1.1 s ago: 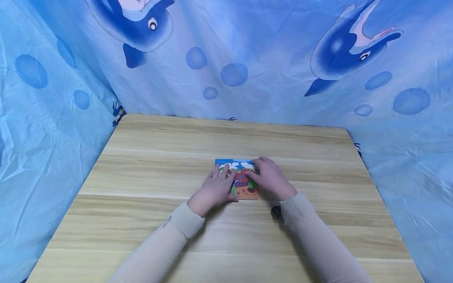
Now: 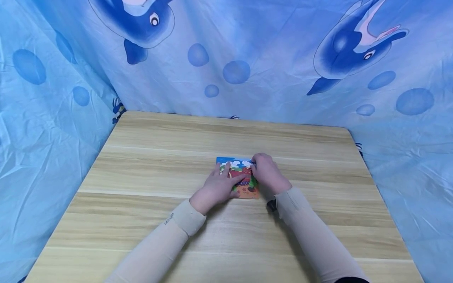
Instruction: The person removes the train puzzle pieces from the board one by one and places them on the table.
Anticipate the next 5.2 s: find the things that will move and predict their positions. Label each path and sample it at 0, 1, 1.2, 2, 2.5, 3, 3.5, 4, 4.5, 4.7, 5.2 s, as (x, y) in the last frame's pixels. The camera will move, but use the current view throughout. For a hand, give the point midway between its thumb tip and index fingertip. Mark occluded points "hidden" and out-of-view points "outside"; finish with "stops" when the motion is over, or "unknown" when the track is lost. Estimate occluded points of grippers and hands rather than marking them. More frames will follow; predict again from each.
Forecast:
puzzle piece with white cloud and red train roof: (248, 165) (248, 165) (249, 164) (287, 164) (301, 168) stops
right hand: (248, 165) (247, 163) (248, 162) (287, 162) (301, 165) (301, 167) (301, 168) (299, 163) (271, 162) (258, 164) (240, 167)

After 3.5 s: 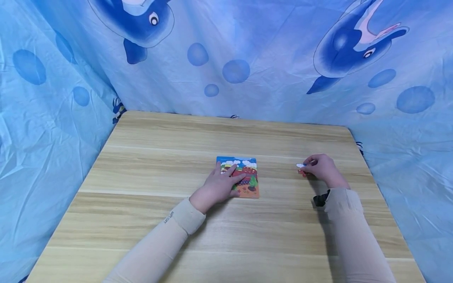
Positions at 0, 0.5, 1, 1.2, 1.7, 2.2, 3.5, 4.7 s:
puzzle piece with cloud and green hills: (237, 164) (237, 164) (237, 164) (237, 164) (237, 164) (237, 164) (238, 163) (279, 161)
right hand: (301, 167) (299, 162) (271, 161) (259, 163) (240, 166) (238, 167) (241, 161) (283, 160)

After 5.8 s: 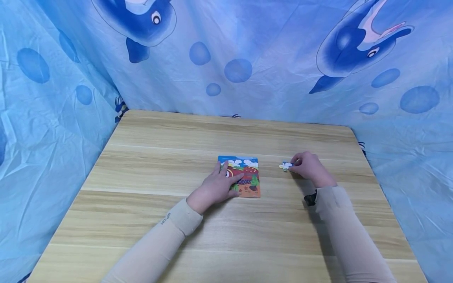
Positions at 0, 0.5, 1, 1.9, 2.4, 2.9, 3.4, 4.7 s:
puzzle piece with blue sky corner and train top: hidden hidden hidden hidden (226, 163) (226, 163) (225, 163) (240, 162)
left hand: (238, 185) (238, 185) (238, 186) (231, 176) unknown
right hand: (288, 167) (287, 168) (287, 167) (256, 165) (234, 169) (227, 172) (225, 171) (240, 158)

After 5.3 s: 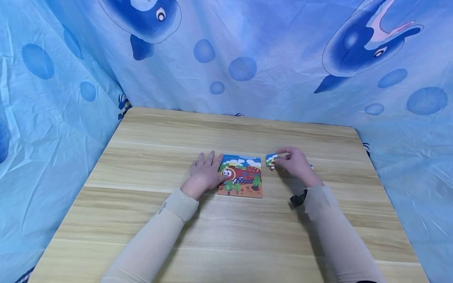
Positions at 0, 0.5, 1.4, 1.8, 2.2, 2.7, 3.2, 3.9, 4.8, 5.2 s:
right hand: (272, 157) (271, 162) (269, 163) (261, 166) (250, 177) (250, 178) (250, 177) (256, 171) (252, 173) (252, 174)

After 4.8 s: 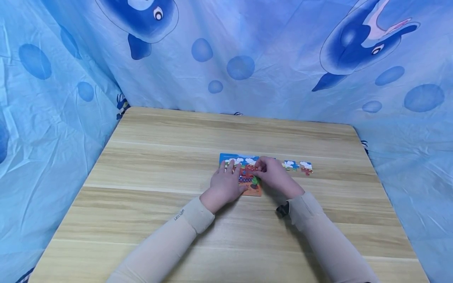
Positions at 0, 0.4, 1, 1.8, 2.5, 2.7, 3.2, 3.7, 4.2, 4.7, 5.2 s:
puzzle piece with red carriage and green treetop: (252, 174) (252, 173) (263, 170) (301, 183) (309, 181) stops
right hand: (251, 172) (251, 173) (263, 169) (303, 179) (311, 181) (311, 183) (310, 183) (309, 179) (283, 171) (248, 176) (236, 177)

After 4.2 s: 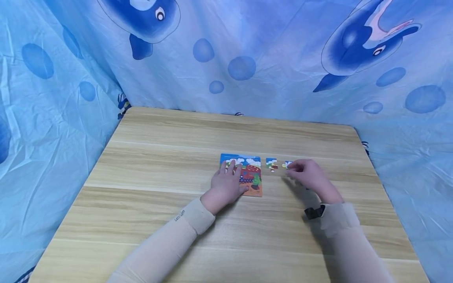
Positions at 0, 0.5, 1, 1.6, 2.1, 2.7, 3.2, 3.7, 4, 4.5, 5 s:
right hand: (284, 172) (249, 176) (237, 177) (237, 175) (239, 173) (238, 175) (238, 172) (241, 170) stops

